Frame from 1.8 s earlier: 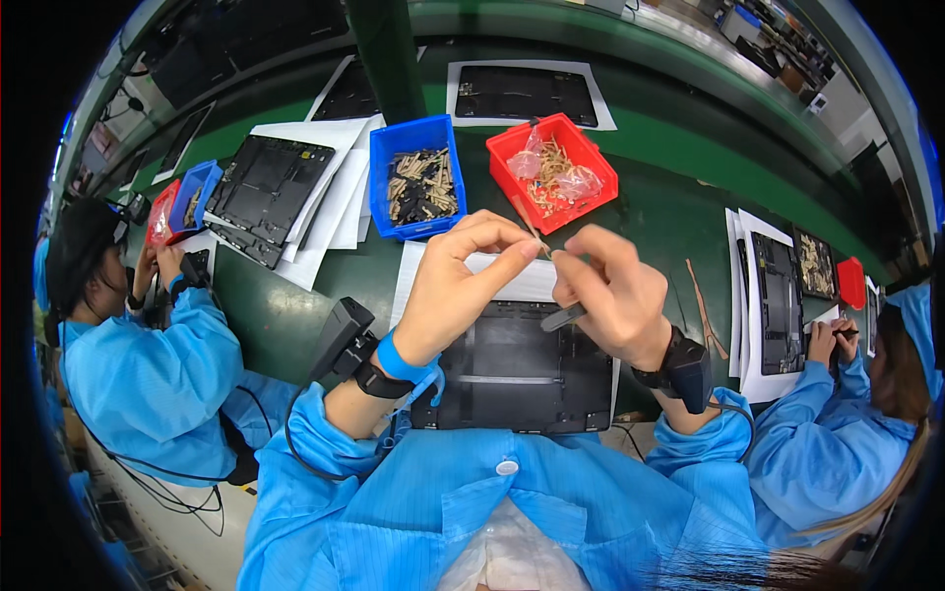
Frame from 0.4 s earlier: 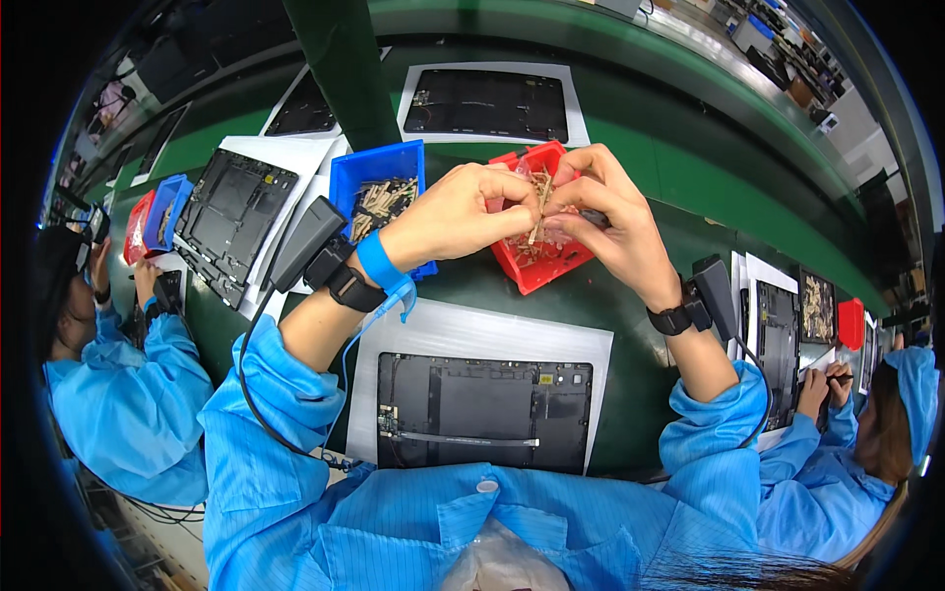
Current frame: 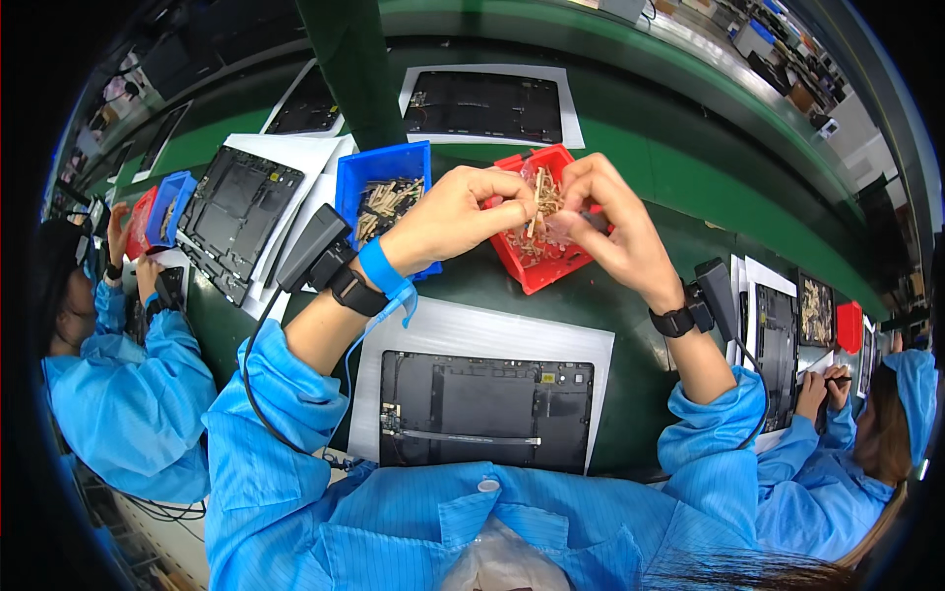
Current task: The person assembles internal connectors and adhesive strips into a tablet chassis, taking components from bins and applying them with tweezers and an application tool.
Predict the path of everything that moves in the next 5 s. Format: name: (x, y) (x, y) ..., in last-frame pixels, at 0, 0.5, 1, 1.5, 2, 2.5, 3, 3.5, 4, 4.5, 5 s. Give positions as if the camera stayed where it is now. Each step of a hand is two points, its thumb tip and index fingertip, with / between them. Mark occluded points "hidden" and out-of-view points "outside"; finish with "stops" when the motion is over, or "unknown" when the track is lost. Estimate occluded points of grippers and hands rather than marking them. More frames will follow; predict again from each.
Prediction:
black tweezers: (594, 220) (579, 231) (569, 297) (589, 279) (583, 297) (558, 294) (596, 192) (553, 411) (504, 443) (508, 412) (481, 350)
gold flex connector strip: (536, 202) (521, 207) (528, 248) (517, 239) (516, 259) (508, 332) (497, 280) (469, 340) (452, 376) (447, 358) (422, 349)
left hand: (527, 212)/(522, 228) (520, 237)/(520, 225) (514, 265)/(512, 239) (502, 242)/(508, 232) (496, 264)/(493, 258) (494, 307)/(494, 300) (467, 268)/(469, 273) (439, 345)/(450, 341) (427, 375)/(443, 378) (390, 356)/(399, 352) (405, 388)/(410, 364)
right hand: (554, 231)/(569, 215) (525, 224)/(524, 202) (537, 260)/(539, 241) (532, 257)/(537, 234) (520, 282)/(525, 252) (511, 315)/(509, 292) (562, 204)/(566, 194) (523, 427)/(535, 381) (478, 431)/(480, 425) (480, 411)/(482, 402) (457, 358)/(461, 344)

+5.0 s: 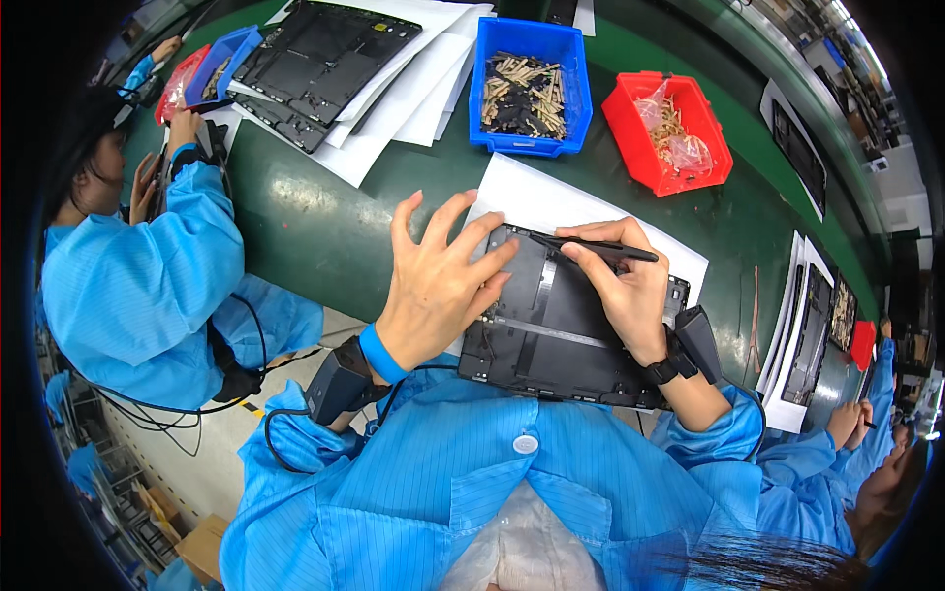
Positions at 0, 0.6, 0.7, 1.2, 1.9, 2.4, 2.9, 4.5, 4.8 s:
black tweezers: (596, 245) (592, 246) (592, 247) (621, 251) (622, 244) (623, 239) (616, 247) (626, 267) (623, 275)
gold flex connector strip: (529, 233) (531, 232) (532, 232) (557, 237) (561, 240) (562, 239) (563, 241) (578, 246) (581, 246)
left hand: (494, 276)/(510, 248) (497, 275)/(518, 247) (499, 276)/(525, 245) (500, 268)/(535, 246) (498, 269)/(539, 246) (496, 267)/(539, 244) (502, 269)/(546, 248) (516, 278)/(558, 250) (527, 280)/(561, 250)
right hand: (568, 249)/(575, 235) (564, 248)/(574, 234) (563, 247)/(573, 236) (587, 256)/(596, 240) (586, 246)/(591, 235) (586, 240)/(593, 232) (584, 246)/(592, 235) (599, 262)/(609, 251) (596, 269)/(606, 257)

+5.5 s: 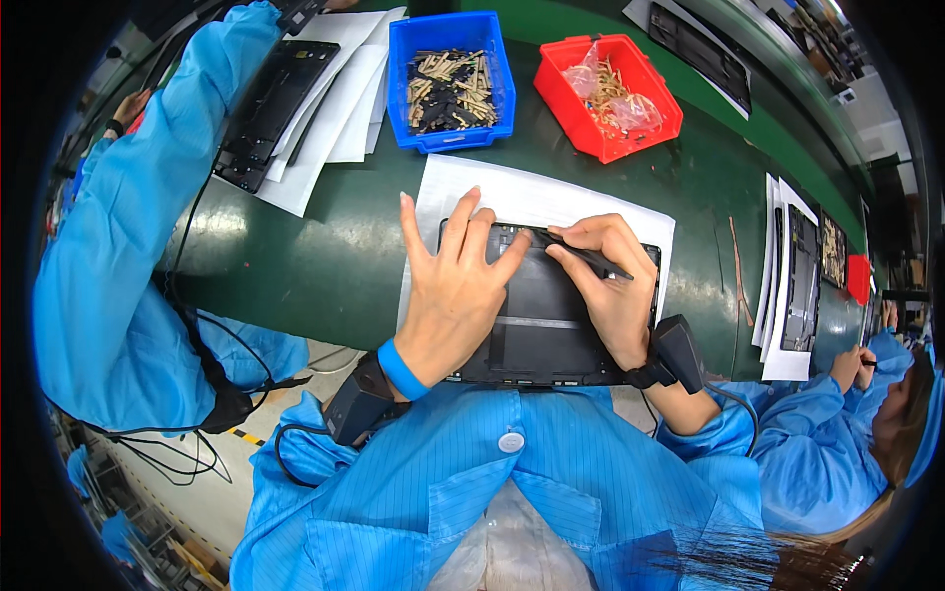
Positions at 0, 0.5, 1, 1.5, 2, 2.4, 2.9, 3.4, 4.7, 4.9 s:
black tweezers: (585, 254) (569, 294) (551, 307) (580, 273) (579, 259) (585, 259) (615, 261) (547, 235) (496, 249) (524, 229)
left hand: (483, 277)/(520, 237) (508, 228)/(513, 213) (524, 230)/(535, 223) (489, 230)/(488, 217) (594, 30)/outside (515, 225)/(516, 217) (515, 230)/(521, 218) (490, 263)/(510, 233) (468, 273)/(475, 246) (474, 222)/(473, 207)
right hand: (556, 256)/(569, 240) (549, 277)/(553, 271) (541, 303)/(541, 293) (552, 264)/(564, 259) (552, 253)/(567, 246) (555, 250)/(571, 244) (582, 244)/(600, 239) (544, 235)/(534, 218) (497, 229)/(503, 214) (517, 226)/(518, 212)

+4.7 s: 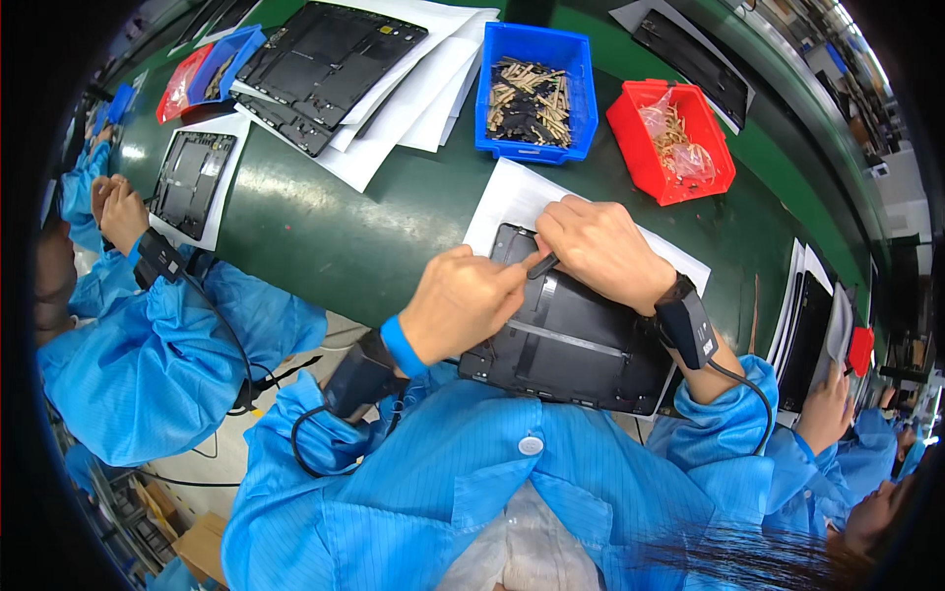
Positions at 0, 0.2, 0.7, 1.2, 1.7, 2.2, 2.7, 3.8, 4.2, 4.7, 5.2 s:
black tablet chassis: (573, 322) (573, 322) (566, 305) (578, 331) (817, 129) (783, 120) stops
white protective sheet: (576, 288) (576, 288) (570, 299) (584, 329) (814, 138) (789, 131) stops
black tablet chassis: (691, 66) (691, 66) (691, 66) (691, 66) (691, 66) (665, 47) (623, 42) outside (777, 184) (654, 284) (556, 327)
white protective sheet: (684, 62) (684, 62) (684, 62) (684, 62) (684, 62) (659, 39) (630, 37) (681, 18) (722, 199) (595, 291) (565, 297)
black tweezers: (543, 266) (575, 253) (638, 260) (673, 295) (833, 163) hidden hidden (766, 36) (766, 74) (757, 150) (712, 286)
left hand: (513, 285)/(526, 260) (531, 237)/(534, 223) (527, 204)/(536, 191) (564, 242)/(567, 223) (758, 168)/(812, 146) (135, 539)/(146, 527) (901, 370)/(903, 416) (542, 111)/(546, 102) (535, 78)/(533, 74) (533, 76)/(532, 70) (603, 220)/(596, 216)
right hand: (548, 247)/(557, 235) (568, 249)/(574, 236) (630, 262)/(645, 244) (644, 315)/(643, 294) (813, 148)/(817, 144) (726, 80)/(739, 82) (676, 63)/(691, 62) (746, 33)/(751, 41) (778, 302)/(774, 276) (744, 320)/(734, 308) (657, 279)/(673, 243)

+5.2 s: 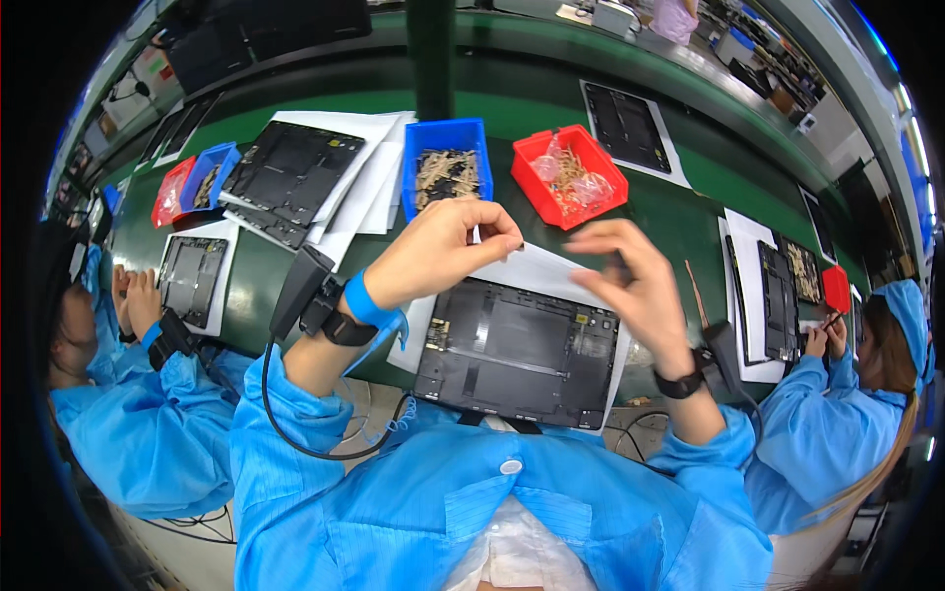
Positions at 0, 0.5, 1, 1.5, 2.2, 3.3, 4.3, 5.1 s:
black tweezers: (622, 270) (595, 250) (601, 241) (596, 238) (582, 283) (617, 169) (604, 190) (600, 200)
gold flex connector strip: (520, 247) (542, 249) (550, 249) (563, 242) (549, 217) (580, 165) (559, 163) (565, 165)
left hand: (513, 246)/(510, 247) (535, 253)/(527, 245) (531, 251)/(536, 242) (541, 241)/(552, 226) (547, 237)/(542, 237) (568, 175)/(563, 179) (557, 184)/(558, 172) (550, 177)/(552, 158)
right hand: (572, 280)/(577, 248) (555, 257)/(558, 254) (556, 252)/(557, 253) (575, 254)/(582, 242) (574, 256)/(571, 237) (587, 177)/(589, 161) (565, 175)/(569, 153) (567, 179)/(571, 163)

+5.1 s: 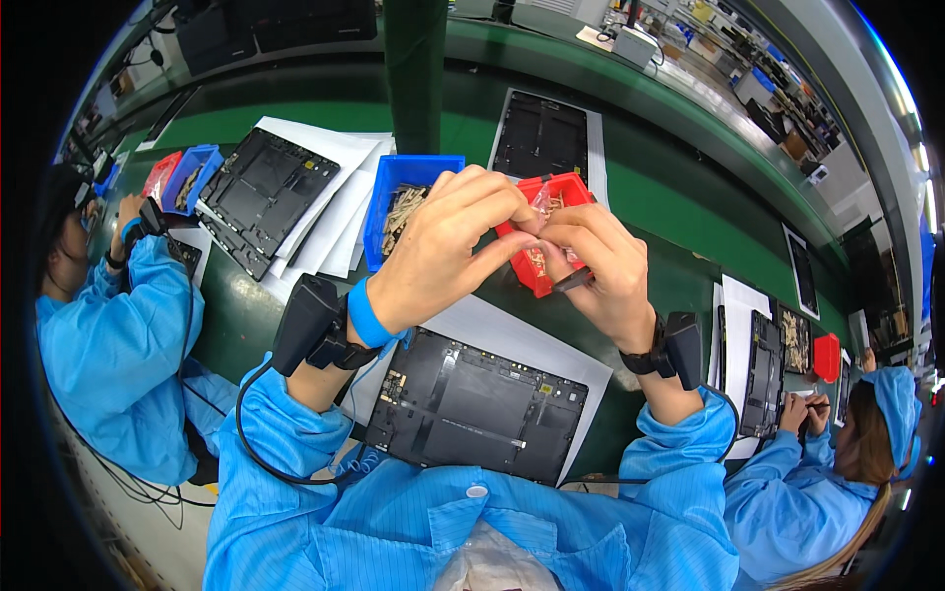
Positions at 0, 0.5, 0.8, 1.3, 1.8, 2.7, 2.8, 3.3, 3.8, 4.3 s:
black tweezers: (574, 278) (589, 257) (575, 264) (585, 253) (568, 256) (544, 379) (540, 394) (502, 414) (533, 368) (500, 347)
gold flex connector strip: (539, 233) (534, 223) (531, 228) (533, 277) (526, 302) (486, 335) (492, 347) (469, 349) (485, 332) (442, 334)
left hand: (520, 246)/(524, 226) (514, 225)/(517, 218) (518, 236)/(514, 226) (513, 257)/(509, 253) (518, 279)/(517, 283) (458, 320)/(465, 319) (461, 331)/(471, 332) (450, 343)/(461, 349) (406, 324)/(412, 320) (419, 363)/(428, 342)
right hand: (541, 247)/(546, 233) (543, 237)/(549, 224) (536, 240)/(541, 228) (536, 251)/(537, 226) (527, 292)/(530, 261) (569, 331)/(572, 325) (506, 410)/(527, 378) (493, 404)/(484, 393) (511, 365)/(509, 354) (472, 348)/(475, 336)

